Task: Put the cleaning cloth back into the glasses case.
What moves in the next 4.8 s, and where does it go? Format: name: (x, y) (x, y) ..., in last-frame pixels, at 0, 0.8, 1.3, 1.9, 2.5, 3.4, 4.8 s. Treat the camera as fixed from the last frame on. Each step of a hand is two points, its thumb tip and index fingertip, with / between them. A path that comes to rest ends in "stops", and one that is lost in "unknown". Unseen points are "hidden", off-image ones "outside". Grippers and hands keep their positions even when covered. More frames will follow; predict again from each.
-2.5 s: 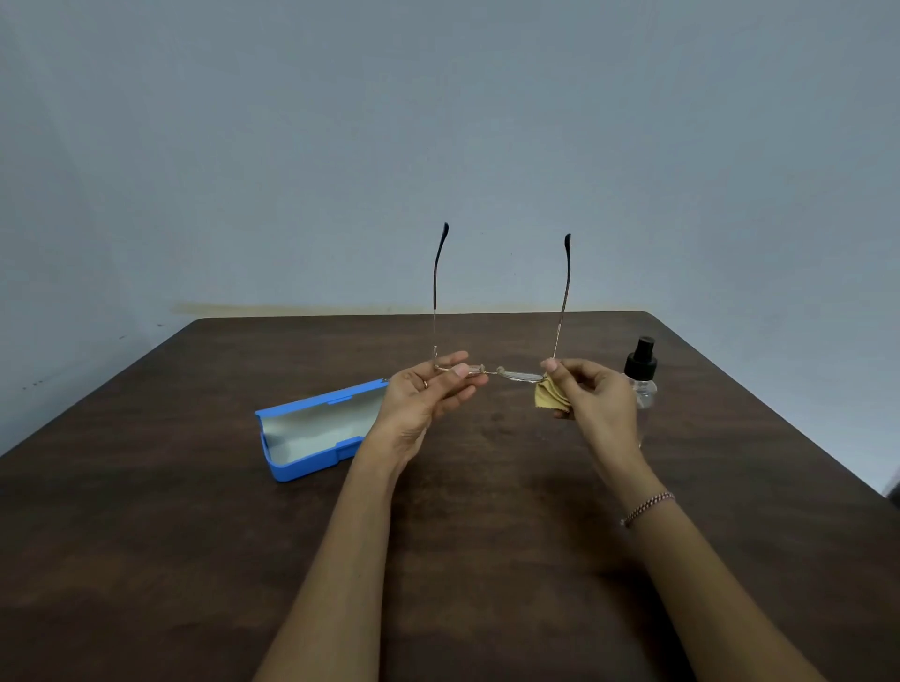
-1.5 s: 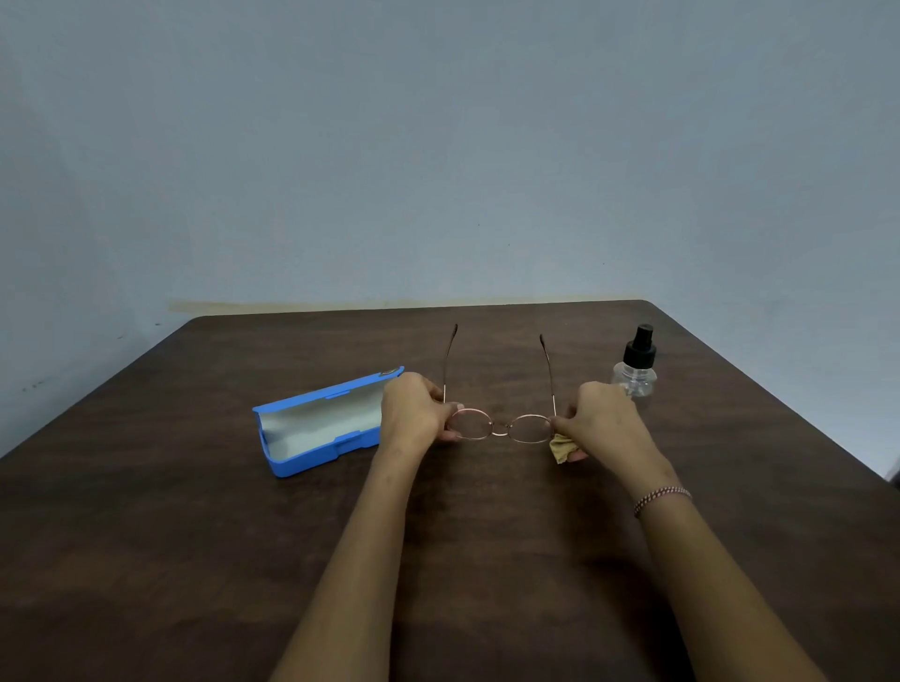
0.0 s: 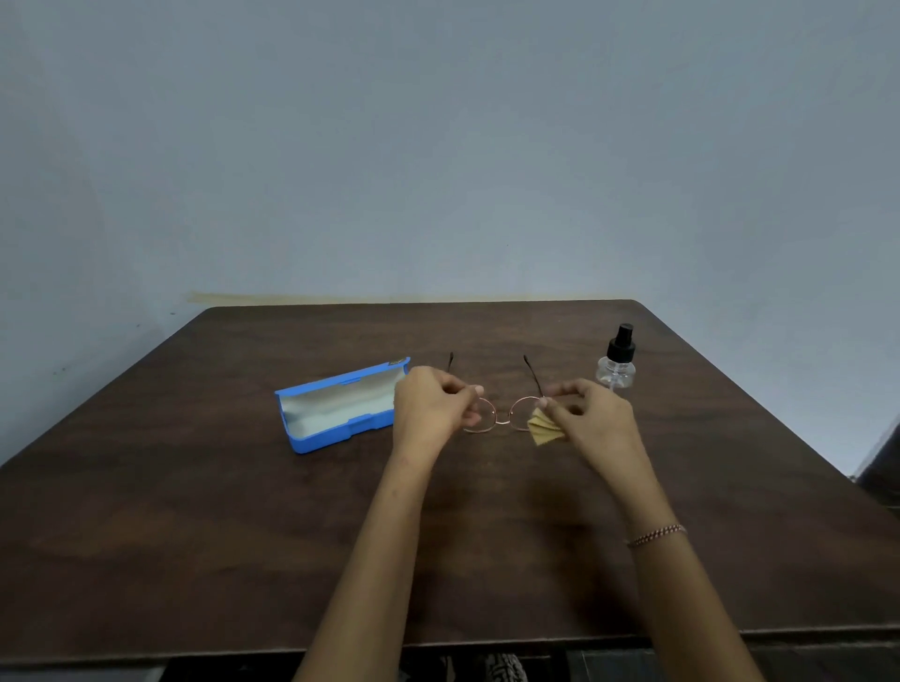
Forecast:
yellow cleaning cloth: (544, 427) (461, 453) (445, 450) (430, 445) (436, 446) (414, 415) (345, 402)
left hand: (476, 387)/(475, 395) (462, 427)/(457, 430) (425, 425)/(432, 427) (416, 422)/(430, 424) (398, 427)/(405, 419) (408, 416)/(430, 423) (299, 402)/(293, 400)
right hand: (540, 395)/(547, 391) (476, 443)/(470, 434) (459, 441)/(462, 426) (441, 437)/(443, 427) (461, 428)/(453, 431) (408, 426)/(421, 406) (390, 382)/(398, 377)

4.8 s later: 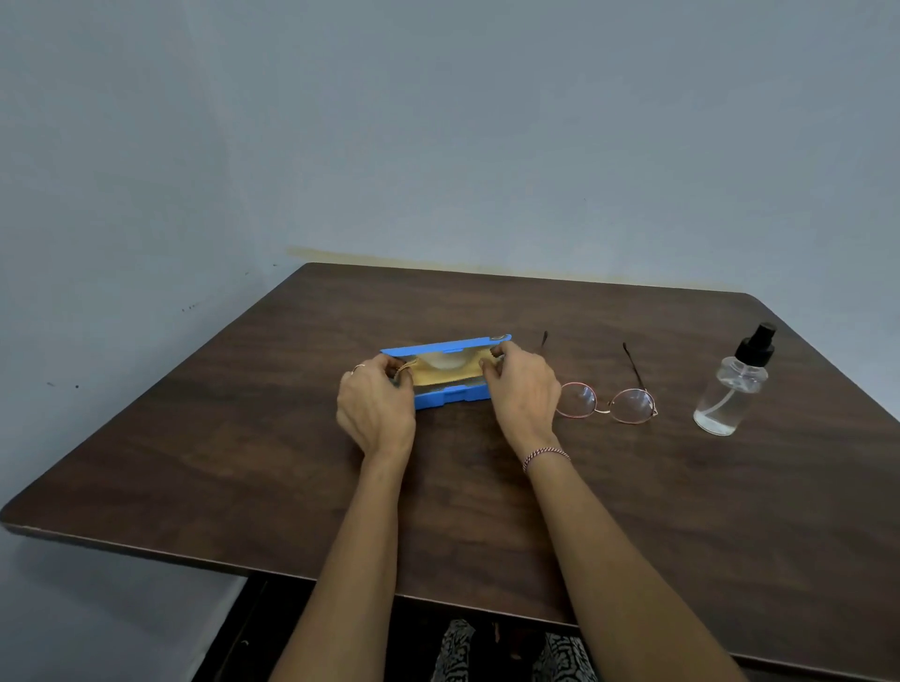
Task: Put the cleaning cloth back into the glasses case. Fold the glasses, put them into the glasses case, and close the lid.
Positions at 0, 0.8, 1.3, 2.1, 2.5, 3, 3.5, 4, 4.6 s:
yellow cleaning cloth: (447, 371) (449, 381) (452, 382) (463, 394) stops
left hand: (401, 365)/(395, 362) (392, 381)/(392, 365) (393, 376)/(402, 383) (512, 363)/(515, 359) (548, 392)/(547, 384) (544, 393)/(549, 385) (550, 390)/(539, 368) (549, 383)/(541, 360) (552, 388)/(567, 367)
right hand: (488, 356)/(495, 351) (508, 365)/(498, 358) (505, 383)/(505, 380) (646, 362)/(638, 354) (672, 406)/(667, 403) (666, 390)/(645, 402) (666, 390)/(670, 374) (664, 394)/(669, 373) (670, 396)/(671, 383)

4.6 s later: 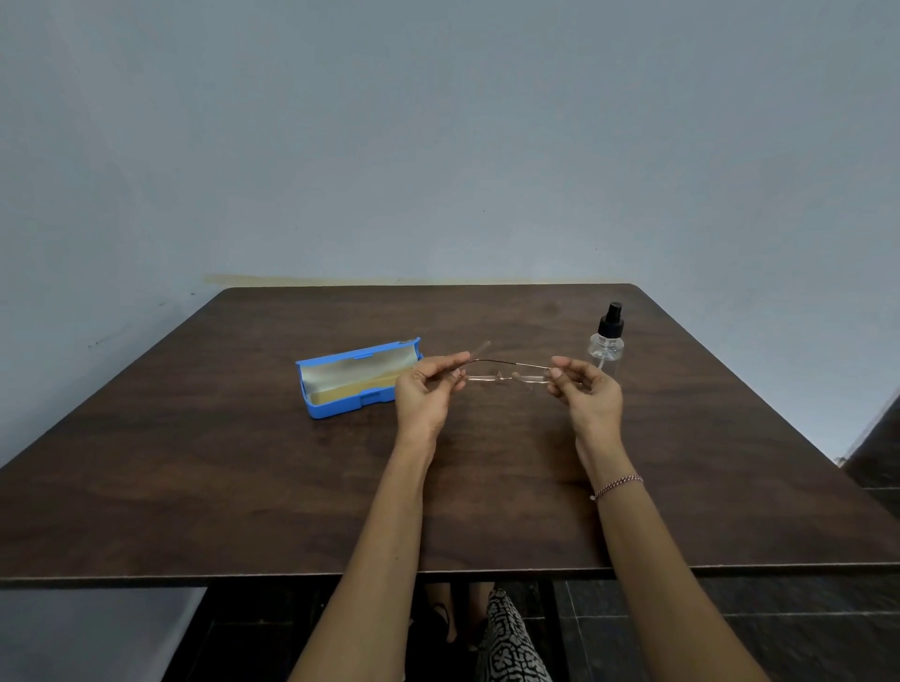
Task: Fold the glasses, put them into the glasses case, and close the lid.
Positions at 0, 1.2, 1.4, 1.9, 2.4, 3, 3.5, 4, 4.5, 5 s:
thin metal-framed glasses: (506, 375) (453, 376) (424, 371) (369, 368) (366, 375) (368, 384) (373, 385) (374, 382) hidden hidden
left hand: (454, 378)/(464, 357) (385, 371)/(399, 372) (372, 384)/(372, 377) (323, 376)/(323, 369) (313, 394)/(321, 396) (318, 386)/(324, 380) (326, 385)/(325, 375) (348, 368)/(327, 332) (348, 381)/(337, 353) (348, 377)/(341, 360)
right hand: (552, 372)/(552, 361) (504, 379)/(514, 369) (478, 368)/(479, 365) (417, 367)/(415, 355) (416, 360)/(405, 352) (413, 371)/(405, 366) (417, 370)/(409, 361) (401, 355)/(409, 317) (400, 370)/(405, 347) (409, 373)/(407, 351)

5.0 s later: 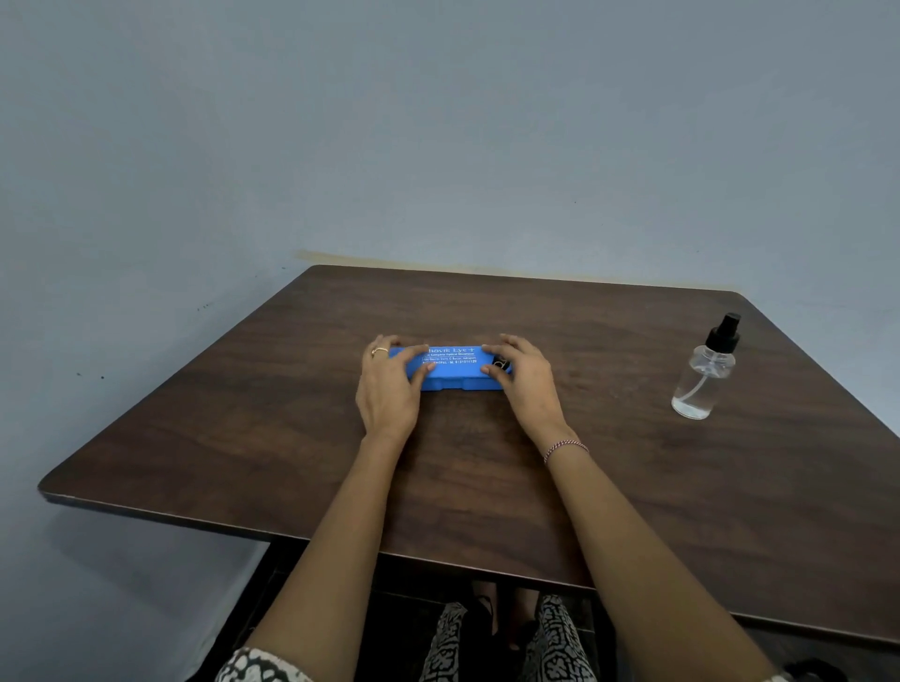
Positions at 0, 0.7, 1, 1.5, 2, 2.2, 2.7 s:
blue glasses case: (451, 367) (452, 367) (485, 360) (501, 364) stops
clear spray bottle with black nozzle: (706, 368) (706, 368) (706, 368) (706, 368) (706, 368) (700, 361) (645, 350)
left hand: (428, 362)/(422, 344) (430, 369)/(397, 338) (448, 361)/(422, 336) (467, 337)/(437, 307) (692, 379)/(673, 351) (693, 377)/(676, 350) (628, 367)/(620, 341)
right hand: (487, 365)/(487, 342) (487, 372)/(498, 341) (525, 359)/(534, 335) (562, 339)/(576, 323) (720, 379)/(743, 351) (702, 375)/(714, 355) (644, 364)/(654, 345)

